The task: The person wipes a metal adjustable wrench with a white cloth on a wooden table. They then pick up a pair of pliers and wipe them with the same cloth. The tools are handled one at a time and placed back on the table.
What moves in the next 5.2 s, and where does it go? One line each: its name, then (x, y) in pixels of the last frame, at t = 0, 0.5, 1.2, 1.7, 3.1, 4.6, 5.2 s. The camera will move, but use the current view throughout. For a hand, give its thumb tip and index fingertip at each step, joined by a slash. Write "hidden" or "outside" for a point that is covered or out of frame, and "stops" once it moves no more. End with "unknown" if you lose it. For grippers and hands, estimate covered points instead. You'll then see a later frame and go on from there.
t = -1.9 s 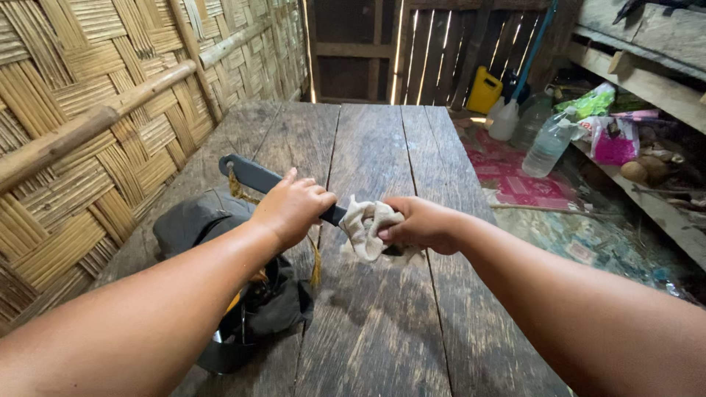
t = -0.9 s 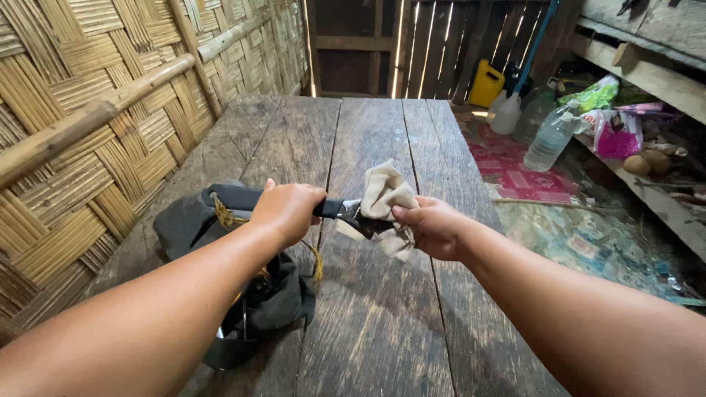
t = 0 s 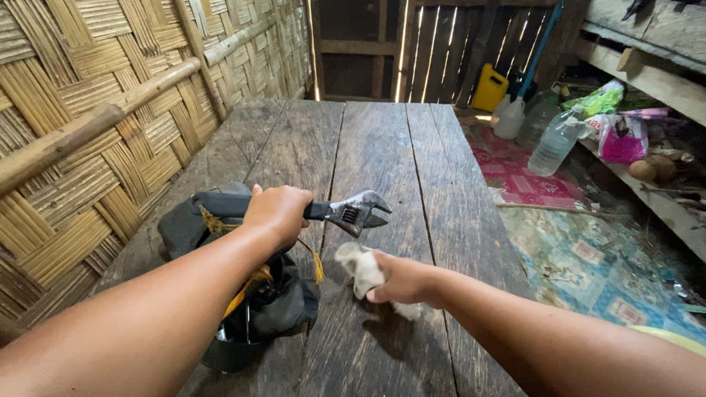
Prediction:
black-handled adjustable wrench: (311, 211) (322, 211) (339, 218) (343, 195) (357, 198) (348, 196) (352, 204)
white cloth: (370, 276) (363, 297) stops
left hand: (304, 225)/(307, 213) (311, 220)/(316, 216) (333, 230)/(343, 218) (324, 206)/(348, 177) (342, 205)/(337, 164) (337, 214)/(331, 174) (312, 225)/(309, 216)
right hand: (376, 300)/(360, 269) (388, 214)/(395, 209) (393, 233)/(385, 239) (392, 210)/(385, 218) (390, 216)/(390, 221) (388, 231)/(386, 224) (349, 236)/(340, 224)

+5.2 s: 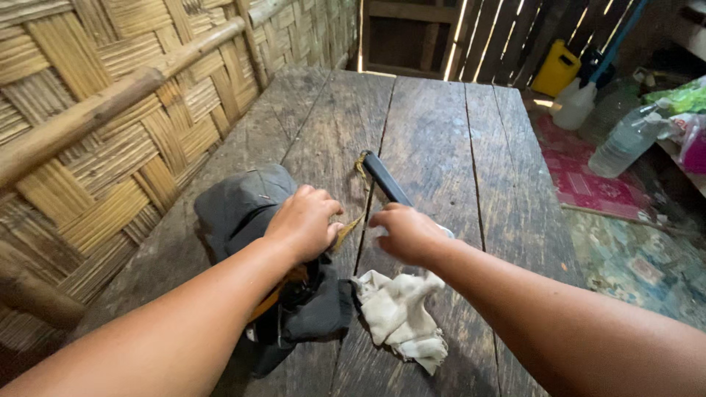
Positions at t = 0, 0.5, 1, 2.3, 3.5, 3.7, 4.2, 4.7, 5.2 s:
white cloth: (400, 313) (400, 313) (400, 313) (400, 313) (400, 313) (404, 257) (384, 245) (380, 253) (384, 256)
orange and black pliers: (276, 296) (276, 296) (342, 315) (378, 303) (357, 264) (360, 264) (385, 269) (396, 265) (405, 274)
left hand: (341, 228)/(338, 216) (344, 258)/(340, 236) (349, 240)/(348, 229) (366, 266)/(361, 234) (355, 213)/(350, 217) (356, 208)/(353, 217) (373, 202)/(375, 209) (381, 189)/(383, 193) (388, 198)/(375, 198)
right hand: (381, 242)/(371, 227) (383, 260)/(376, 253) (380, 251)/(379, 231) (410, 211)/(404, 213) (410, 272)/(413, 279) (415, 200)/(417, 204) (393, 210)/(392, 198) (399, 184)/(391, 184) (393, 185)/(386, 181)

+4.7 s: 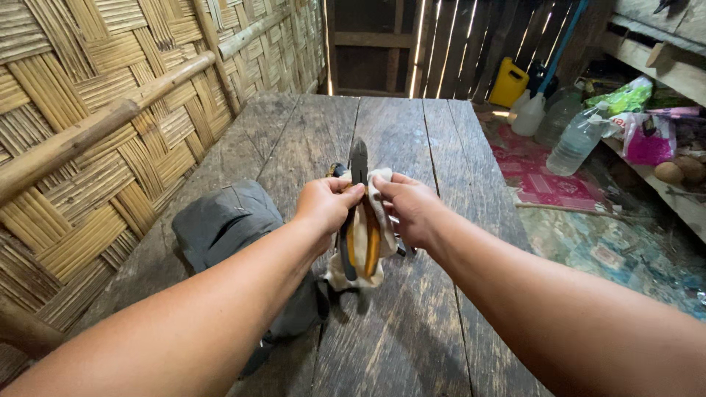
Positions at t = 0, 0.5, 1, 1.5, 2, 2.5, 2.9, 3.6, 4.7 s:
orange and black pliers: (360, 212) (366, 216) (361, 217) (363, 218) (363, 222) (360, 227) (355, 229) stops
left hand: (362, 187)/(364, 191) (368, 193)/(357, 196) (357, 178)/(351, 177) (371, 191)/(363, 178) (373, 200)/(369, 176) (367, 204)/(362, 198) (361, 202)/(355, 203) (360, 204)/(355, 204) (358, 199)/(354, 200)
right hand: (376, 181)/(371, 182) (372, 183)/(366, 181) (370, 199)/(366, 191) (371, 206)/(364, 198) (374, 225)/(384, 216) (382, 222)/(385, 214) (377, 237)/(366, 230) (377, 223)/(374, 216) (377, 229)/(367, 203)

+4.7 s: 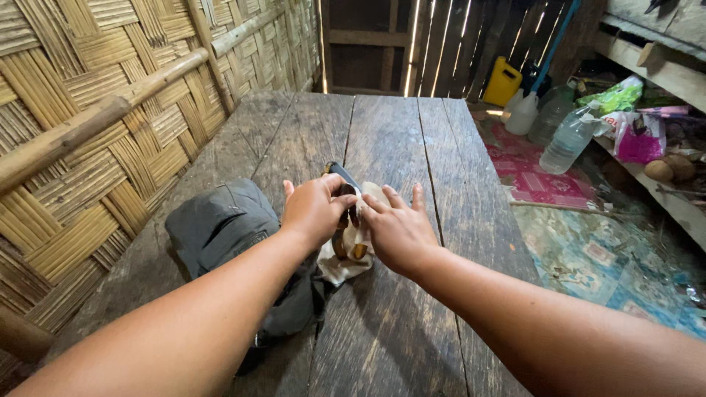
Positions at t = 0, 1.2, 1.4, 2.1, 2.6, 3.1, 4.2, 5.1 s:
orange and black pliers: (349, 225) (347, 220) (348, 221) (351, 215) (352, 215) (351, 215) (362, 202) (376, 192)
left hand: (353, 196)/(349, 197) (345, 186)/(346, 179) (343, 192)/(345, 184) (349, 193)/(344, 189) (349, 190)/(353, 175) (350, 182)/(346, 172) (310, 192)/(319, 195) (339, 197)/(335, 199)
right hand: (372, 226)/(361, 200) (356, 205)/(342, 163) (362, 205)/(339, 170) (371, 204)/(354, 168) (383, 205)/(356, 176) (383, 212)/(358, 179) (371, 219)/(396, 168) (412, 186)/(431, 169)

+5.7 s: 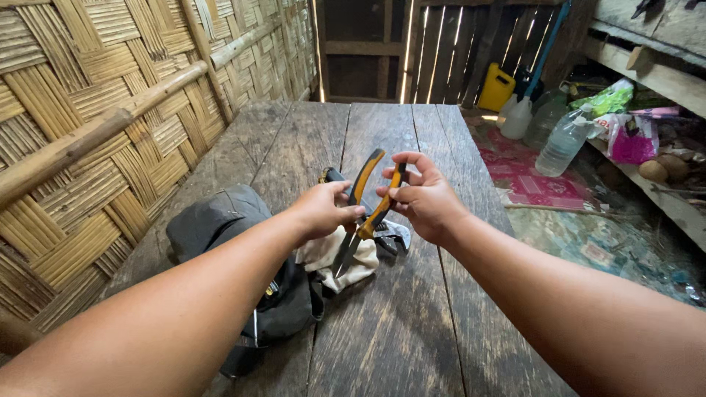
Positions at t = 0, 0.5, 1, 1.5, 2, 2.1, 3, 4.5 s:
white cloth: (343, 258) (343, 258) (343, 258) (343, 258) (343, 258) (343, 258) (340, 253) (375, 245)
orange and black pliers: (365, 215) (353, 209) (335, 211) (349, 204) (347, 187) (337, 187) (310, 195) (345, 205)
left hand: (361, 212)/(350, 191) (340, 191)/(343, 187) (309, 191)/(313, 192) (328, 195)/(318, 184) (357, 203)/(358, 189) (347, 198)/(349, 187) (318, 196)/(320, 190) (354, 205)/(359, 198)
right hand: (392, 193)/(395, 160) (386, 170)/(397, 137) (373, 190)/(369, 197) (363, 171)/(372, 170) (348, 163)/(353, 160) (361, 155)/(362, 156) (358, 255)/(347, 240) (357, 196)/(340, 180)

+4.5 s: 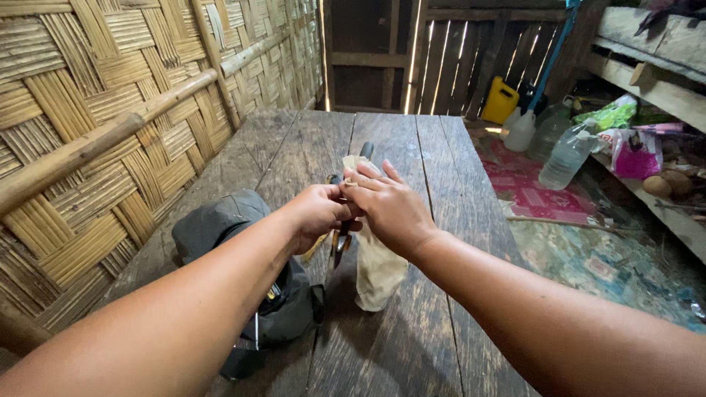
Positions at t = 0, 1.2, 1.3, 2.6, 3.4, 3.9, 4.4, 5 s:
white cloth: (377, 251) (384, 261) (384, 261) (385, 258) (388, 261) (390, 265) (390, 268) (381, 275)
orange and black pliers: (349, 212) (328, 205) (325, 200) (329, 189) (338, 183) (337, 190) (339, 201) (336, 195)
left hand: (357, 212)/(363, 205) (328, 227)/(342, 215) (329, 218)/(343, 208) (331, 216)/(345, 198) (354, 214)/(359, 177) (338, 184)/(308, 151) (333, 190)/(317, 185) (332, 184)/(316, 179)
right hand: (361, 203)/(345, 187) (373, 217)/(362, 190) (372, 217)/(362, 188) (392, 208)/(379, 173) (387, 199)/(383, 190) (386, 205)/(384, 198) (385, 223)/(377, 209) (373, 215)/(361, 195)

